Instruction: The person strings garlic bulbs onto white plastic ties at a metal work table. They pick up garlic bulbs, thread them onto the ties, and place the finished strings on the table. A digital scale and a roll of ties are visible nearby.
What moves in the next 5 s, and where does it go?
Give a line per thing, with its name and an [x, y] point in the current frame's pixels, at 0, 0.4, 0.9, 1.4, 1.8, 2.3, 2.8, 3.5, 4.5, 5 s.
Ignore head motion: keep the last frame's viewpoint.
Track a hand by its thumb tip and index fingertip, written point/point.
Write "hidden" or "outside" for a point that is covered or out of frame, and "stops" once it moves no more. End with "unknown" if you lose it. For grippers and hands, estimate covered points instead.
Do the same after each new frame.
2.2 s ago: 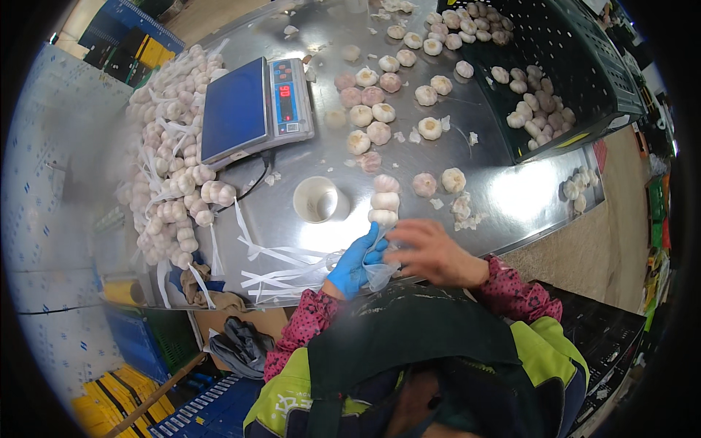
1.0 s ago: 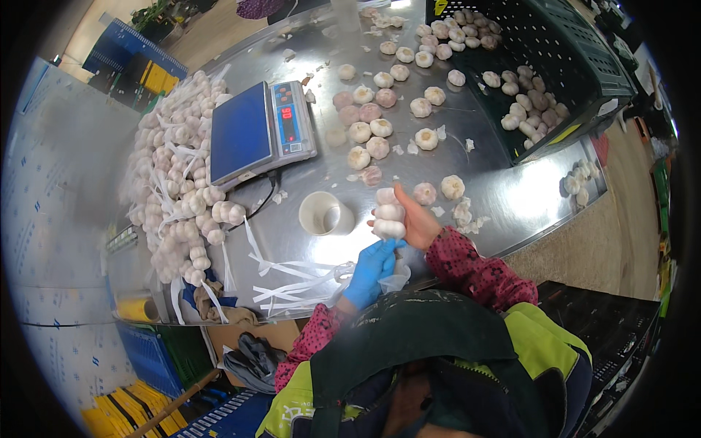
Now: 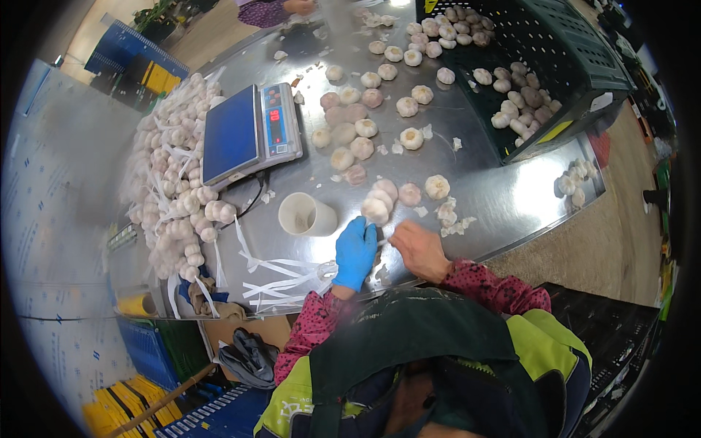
netted string of three garlic bulbs: [379, 201] [379, 245] [366, 247] [369, 248] [372, 244] [382, 238] [382, 242] hidden hidden hidden
white mesh garlic sleeve: hidden hidden hidden hidden hidden hidden hidden hidden [381, 202] [384, 251]
left hand: [374, 225]/[369, 230] [366, 241]/[372, 233] [347, 236]/[348, 238] [353, 238]/[362, 233] [357, 239]/[363, 234] [376, 240]/[372, 232] [387, 246]/[382, 236] [169, 241]/[160, 238] [385, 256]/[390, 239] [369, 227]/[389, 225]
right hand: [392, 245]/[397, 245] [363, 229]/[367, 232] [371, 247]/[358, 235] [379, 244]/[369, 240] [376, 245]/[354, 223] [389, 224]/[397, 227] [399, 243]/[404, 244] [372, 275]/[373, 264] [405, 261]/[410, 257] [432, 262]/[421, 251]

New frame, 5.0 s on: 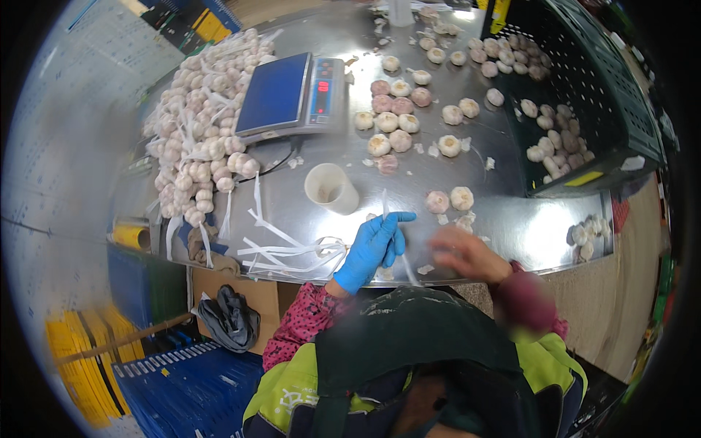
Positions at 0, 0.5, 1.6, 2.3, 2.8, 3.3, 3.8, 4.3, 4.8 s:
dark green plastic crate: [575, 99] [575, 99] [575, 99] [575, 99] [575, 99] [575, 99] [575, 99] [573, 94] [573, 84]
white mesh garlic sleeve: [399, 243] [383, 239] [360, 236] [328, 206] [344, 211] [340, 203] hidden hidden hidden
left hand: [392, 215]/[410, 220] [362, 217]/[372, 208] [349, 210]/[348, 212] [307, 201]/[307, 190] [324, 209]/[316, 189] [342, 221]/[327, 200] [375, 237]/[374, 222] [515, 215]/[520, 174] [538, 193]/[535, 185]
right hand: [440, 267]/[433, 254] [396, 240]/[405, 242] [374, 213]/[370, 223] [361, 190]/[363, 192] [373, 192]/[373, 176] [365, 219]/[361, 187] [465, 183]/[480, 157] [665, 165]/[664, 162] [660, 132]/[656, 136]

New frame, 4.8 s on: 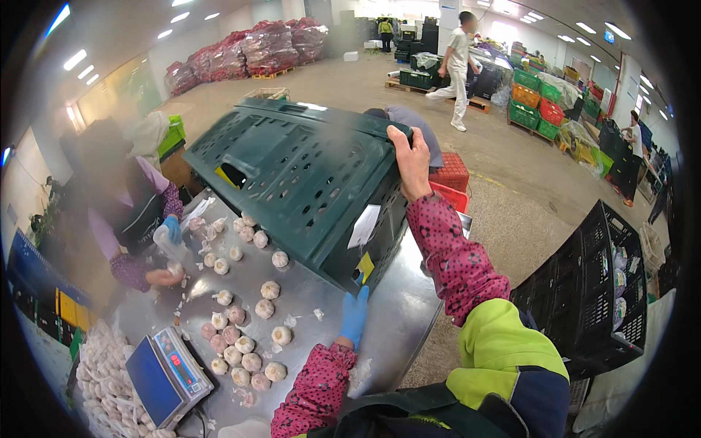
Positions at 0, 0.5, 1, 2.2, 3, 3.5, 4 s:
dark green plastic crate: [312, 186] [259, 255] [281, 221] [294, 249] stops
garlic bulb: hidden hidden hidden hidden [293, 410] [307, 425] [299, 427]
garlic bulb: hidden hidden hidden hidden [268, 347] [274, 342] [300, 361]
left hand: [366, 289]/[361, 283] [340, 324]/[339, 316] [352, 310]/[345, 308] [310, 406]/[305, 394] outside/[297, 426] [319, 434]/[307, 418] [310, 433]/[289, 420]
right hand: [392, 130]/[396, 133] [266, 249]/[292, 206] [380, 155]/[387, 146] [297, 303]/[293, 288] [293, 414]/[286, 403] [291, 338]/[270, 332] [314, 361]/[297, 348]

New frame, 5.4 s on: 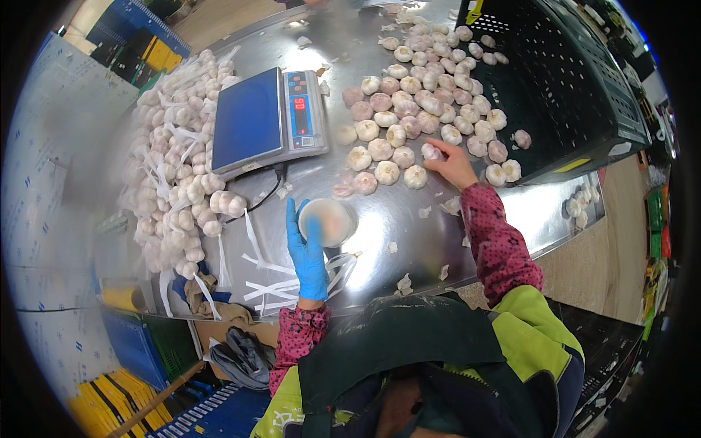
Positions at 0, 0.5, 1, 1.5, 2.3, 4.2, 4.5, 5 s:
white mesh garlic sleeve: hidden hidden hidden hidden [329, 217] [404, 226] [390, 207] [398, 208]
garlic bulb: [433, 152] [361, 196] [322, 240] [329, 222] hidden hidden hidden hidden
left hand: [314, 221]/[295, 200] [310, 239]/[301, 222] [327, 249]/[309, 234] [291, 238]/[290, 231] [308, 212]/[313, 212] [403, 255]/[409, 266] [396, 229]/[408, 231] [401, 221]/[412, 223]
right hand: [433, 158]/[424, 144] [376, 170]/[345, 184] [328, 225]/[311, 227] [334, 207]/[320, 204] [336, 214]/[330, 183] [413, 192]/[396, 200] [388, 248]/[405, 218] [434, 255]/[420, 251]

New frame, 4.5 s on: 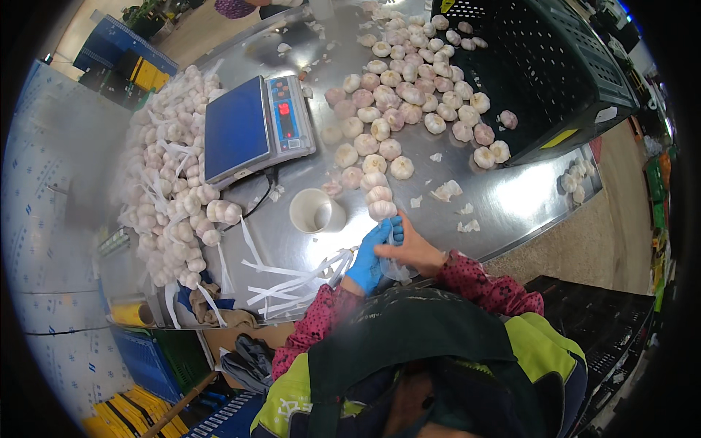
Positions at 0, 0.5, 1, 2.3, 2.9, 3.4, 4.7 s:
white mesh garlic sleeve: [380, 200] [387, 200] [381, 197] [389, 263] [370, 251] [386, 245] [361, 253]
left hand: [388, 221]/[401, 222] [393, 213]/[404, 214] [385, 206]/[398, 211] [378, 258]/[380, 251] [358, 246]/[364, 243] [389, 254]/[386, 250] [361, 256]/[356, 248]
right hand: [381, 241]/[397, 210] [426, 242]/[413, 239] [421, 247]/[430, 261] [377, 244]/[373, 250] [379, 257]/[373, 255] [404, 231]/[409, 230] [368, 248]/[369, 246]

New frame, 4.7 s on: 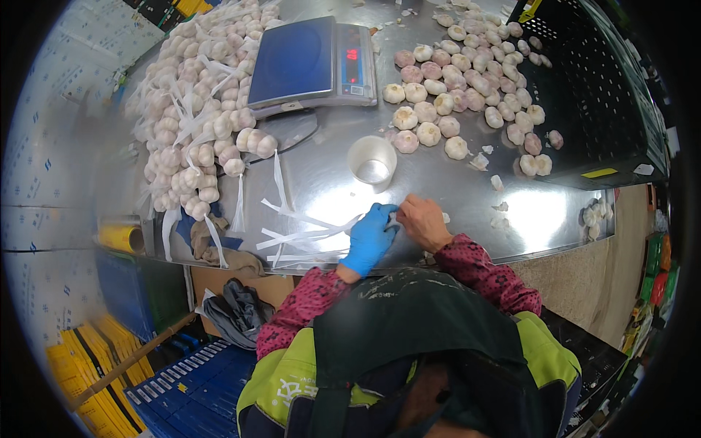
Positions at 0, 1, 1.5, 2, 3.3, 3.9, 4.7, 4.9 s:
translucent plastic tube: [372, 162] [372, 162] [372, 162] [372, 162] [371, 178] stops
white mesh garlic sleeve: [298, 217] [454, 230] [440, 206] [426, 213] [376, 185] hidden hidden hidden
garlic bulb: hidden hidden hidden hidden hidden [475, 109] [446, 213] [442, 232]
garlic bulb: hidden hidden hidden hidden hidden hidden [479, 208] [487, 236]
left hand: [395, 224]/[392, 214] [425, 179]/[439, 177] [428, 203]/[436, 200] [429, 218]/[425, 205] [371, 205]/[357, 187] [438, 205]/[433, 185] [450, 202]/[451, 193] [446, 225]/[449, 218]
right hand: [403, 217]/[404, 215] [495, 267]/[491, 262] [458, 210]/[461, 210] [446, 185]/[444, 188] [401, 183]/[398, 147] [471, 123]/[466, 102] [474, 141]/[471, 135] [490, 196]/[492, 178]

